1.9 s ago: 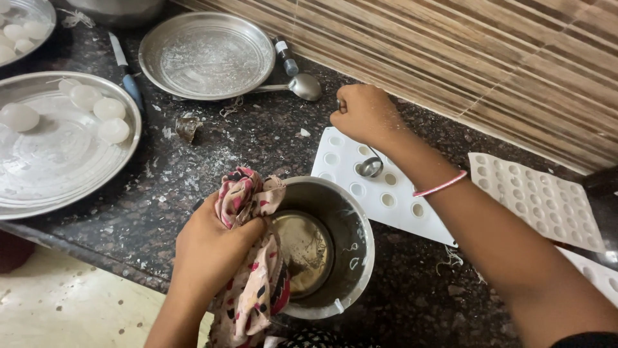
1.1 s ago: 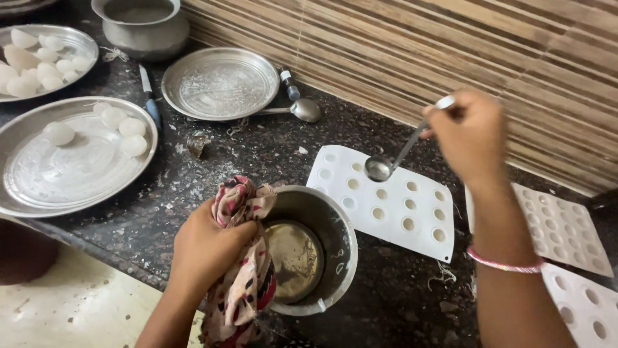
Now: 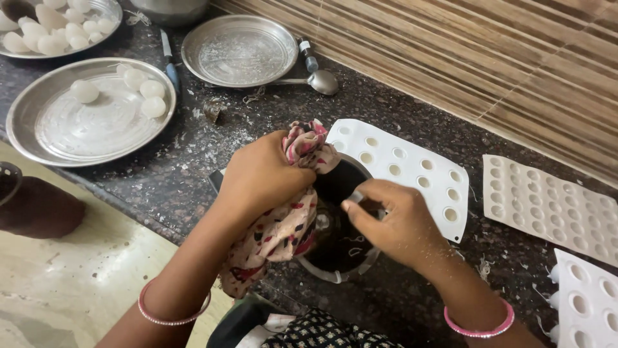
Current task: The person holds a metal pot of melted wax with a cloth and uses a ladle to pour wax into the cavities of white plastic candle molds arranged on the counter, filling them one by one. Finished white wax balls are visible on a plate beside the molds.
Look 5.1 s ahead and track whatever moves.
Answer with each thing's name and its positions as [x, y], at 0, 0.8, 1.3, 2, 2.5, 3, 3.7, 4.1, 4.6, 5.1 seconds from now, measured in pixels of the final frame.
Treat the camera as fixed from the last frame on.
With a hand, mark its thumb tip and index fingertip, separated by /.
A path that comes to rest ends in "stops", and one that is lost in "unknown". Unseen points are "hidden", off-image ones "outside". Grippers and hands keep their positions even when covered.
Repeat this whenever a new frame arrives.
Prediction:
steel pot of melted wax: [326, 222] [325, 207] [316, 206] [307, 208] [307, 209] [309, 214] [308, 214] [308, 215] [312, 209] [314, 208]
pink patterned cloth: [285, 208] [280, 203] [276, 193] [263, 198] [264, 198] [265, 198] [263, 197] [263, 197] [269, 198] [268, 203]
small long-handled steel ladle: [323, 220] [380, 159] [417, 138] [417, 141] [417, 138] [419, 136] [415, 138] [407, 141] [415, 139] [424, 136]
left hand: [309, 175]/[295, 155] [295, 168]/[276, 147] [291, 167]/[276, 148] [277, 173]/[262, 157] [278, 173]/[262, 157] [274, 179]/[262, 162] [274, 179]/[259, 162] [275, 178]/[263, 159] [281, 175]/[270, 156] [279, 177]/[270, 157]
right hand: [349, 208]/[353, 204] [442, 90]/[442, 99] [464, 81]/[466, 91] [441, 94]/[445, 103] [431, 95]/[437, 97] [417, 95]/[422, 95] [395, 97]/[400, 97] [379, 101]/[381, 99] [352, 113]/[352, 114] [478, 90]/[477, 93]

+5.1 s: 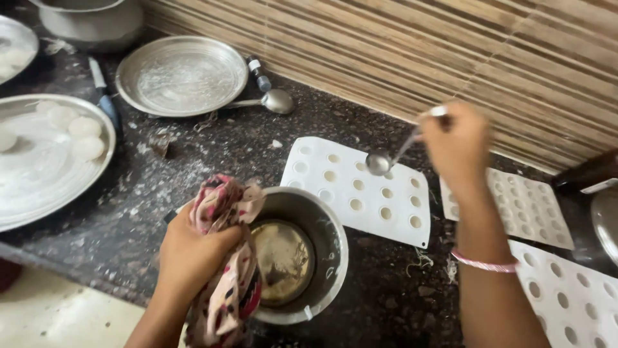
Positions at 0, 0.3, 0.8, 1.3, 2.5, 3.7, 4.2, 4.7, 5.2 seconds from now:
steel pot of melted wax: [281, 255] [291, 257] [282, 265] [281, 260] [288, 239] [282, 245] [277, 246] stops
pink patterned cloth: [230, 259] [249, 251] [244, 257] [239, 257] [237, 252] [229, 259] stops
small long-handled steel ladle: [381, 163] [314, 234] [298, 256] [282, 276] [349, 201] [366, 203] [360, 205] stops
left hand: [238, 231]/[228, 206] [261, 224]/[239, 190] [257, 223]/[248, 193] [253, 225]/[242, 190] [244, 209]/[229, 187] [236, 221]/[218, 195] stops
right hand: [425, 117]/[425, 119] [373, 217]/[374, 216] [288, 294]/[293, 286] [327, 229]/[329, 231] [400, 126]/[401, 137] [384, 150]/[389, 158] [368, 155]/[371, 162] [351, 151]/[358, 149] [339, 148]/[348, 148]

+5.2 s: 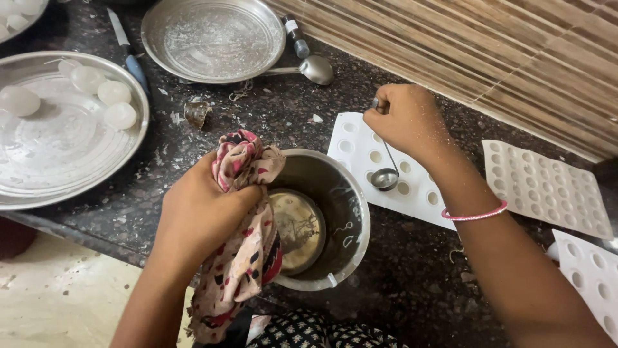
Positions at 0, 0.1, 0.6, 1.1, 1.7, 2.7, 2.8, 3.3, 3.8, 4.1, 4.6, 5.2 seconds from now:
steel pot of melted wax: [299, 219] [299, 220] [298, 226] [315, 238] [309, 238] [306, 219] [305, 213] [307, 210] [303, 211] [304, 214] stops
pink patterned cloth: [246, 230] [245, 231] [247, 235] [268, 237] [266, 234] [258, 214] [255, 211] [258, 208] [258, 211] [260, 214] [258, 218] [258, 221]
small long-handled steel ladle: [386, 178] [386, 178] [403, 159] [311, 228] [308, 248] [350, 112] [350, 105] [342, 101] [339, 103] stops
left hand: [260, 189]/[240, 160] [257, 191]/[240, 161] [259, 196]/[243, 164] [282, 201]/[262, 169] [276, 200]/[258, 169] [265, 182]/[247, 159] [263, 183]/[246, 159] [262, 185]/[242, 160] [262, 185]/[244, 161] [262, 188]/[243, 165] stops
right hand: [371, 117]/[381, 118] [373, 116]/[383, 117] [480, 77]/[475, 86] [329, 203]/[337, 197] [323, 220]/[331, 213] [393, 29]/[393, 43] [385, 32]/[386, 44] [356, 41]/[361, 52] [344, 44]/[356, 53] [341, 48]/[352, 55] [329, 48]/[339, 51] [309, 52]/[317, 48]

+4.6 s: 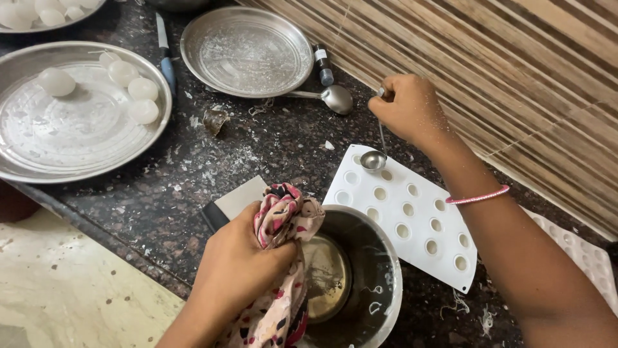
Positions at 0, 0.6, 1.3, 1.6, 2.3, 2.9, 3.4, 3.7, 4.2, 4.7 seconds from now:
steel pot of melted wax: [330, 276] [330, 278] [327, 281] [325, 288] [349, 303] [344, 296] [333, 287] [330, 284] [333, 280] [344, 291]
pink patterned cloth: [285, 270] [284, 273] [282, 274] [276, 282] [300, 289] [293, 285] [282, 280] [279, 276] [285, 272] [302, 286]
small long-handled steel ladle: [375, 159] [374, 158] [377, 156] [380, 150] [337, 315] [363, 283] [379, 212] [384, 174] [377, 169] [374, 169]
left hand: [296, 243]/[277, 208] [295, 244]/[278, 211] [293, 245]/[275, 211] [288, 250]/[271, 220] [323, 259]/[312, 219] [315, 254]/[299, 214] [296, 245]/[278, 212] [298, 242]/[276, 214] [297, 238]/[278, 209] [312, 256]/[293, 223]
right hand: [376, 103]/[384, 106] [354, 101]/[362, 98] [338, 104]/[347, 100] [434, 75]/[432, 77] [361, 344]/[362, 328] [421, 253]/[420, 251] [464, 141]/[459, 149] [440, 116]/[438, 124] [412, 114]/[413, 125] [398, 115]/[405, 128]

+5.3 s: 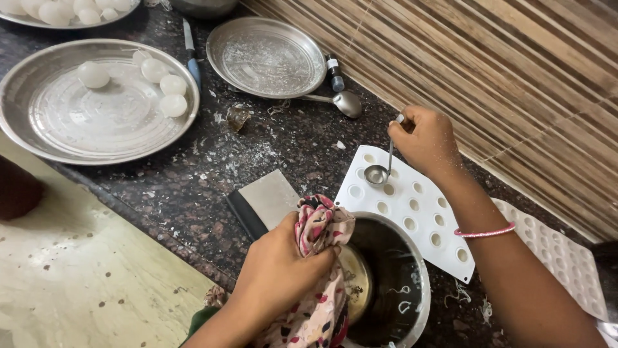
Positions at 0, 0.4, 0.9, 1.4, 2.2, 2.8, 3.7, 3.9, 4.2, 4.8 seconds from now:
steel pot of melted wax: [357, 282] [357, 282] [355, 282] [355, 283] [357, 285] [350, 293] [342, 256] [341, 248] [342, 218] [317, 179]
pink patterned cloth: [321, 276] [321, 277] [320, 277] [319, 277] [319, 279] [301, 274] [309, 239] [305, 226] [302, 208] [272, 177]
small long-handled steel ladle: [379, 174] [376, 173] [374, 173] [372, 171] [368, 173] [438, 246] [371, 265] [356, 269] [343, 236] [414, 204]
left hand: [335, 248]/[314, 225] [330, 250]/[311, 228] [330, 249]/[312, 226] [329, 250]/[311, 226] [328, 249]/[308, 230] [324, 252]/[313, 223] [332, 220]/[316, 175] [329, 211]/[318, 160] [329, 186]/[315, 148] [292, 151]/[278, 119]
right hand: [391, 126]/[404, 135] [377, 123]/[389, 127] [364, 120]/[375, 122] [343, 117]/[352, 115] [321, 121]/[328, 117] [615, 225]/[577, 241] [345, 295]/[350, 287] [363, 264]/[370, 262] [418, 219]/[413, 225] [513, 180]/[501, 192]

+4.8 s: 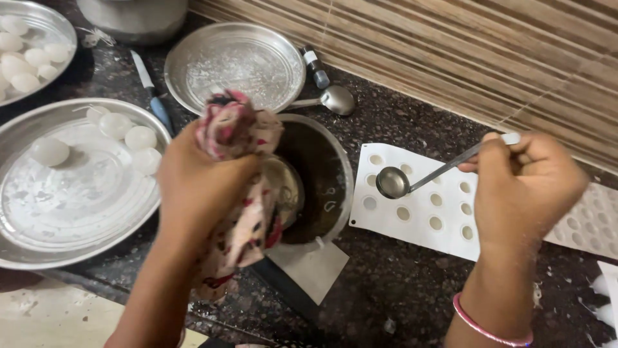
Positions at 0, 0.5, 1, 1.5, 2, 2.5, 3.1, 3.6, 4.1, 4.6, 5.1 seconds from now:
steel pot of melted wax: [288, 182] [260, 215] [259, 214] [258, 213] [259, 213] [255, 213] [256, 214] [256, 215] [281, 229] [359, 274] [381, 294]
pink patterned cloth: [241, 191] [203, 232] [201, 232] [199, 229] [203, 228] [200, 228] [200, 229] [202, 233] [227, 244] [316, 265] [342, 280]
small long-handled steel ladle: [396, 183] [386, 198] [384, 202] [382, 200] [382, 200] [381, 199] [381, 201] [385, 201] [479, 225] [397, 278] hidden
left hand: [253, 161]/[234, 132] [206, 198]/[195, 163] [200, 201]/[190, 165] [201, 199]/[191, 163] [203, 198]/[191, 161] [202, 199]/[192, 160] [203, 200]/[191, 160] [203, 202]/[194, 166] [232, 213]/[217, 178] [330, 247]/[309, 205] [361, 265]/[342, 219]
right hand: [491, 133]/[482, 149] [440, 154]/[436, 167] [422, 155]/[423, 165] [411, 150]/[413, 161] [404, 144]/[406, 153] [386, 135]/[393, 146] [368, 132]/[377, 141] [419, 135]/[419, 143] outside/[598, 206] [516, 286]/[504, 280] [389, 328]/[393, 318]

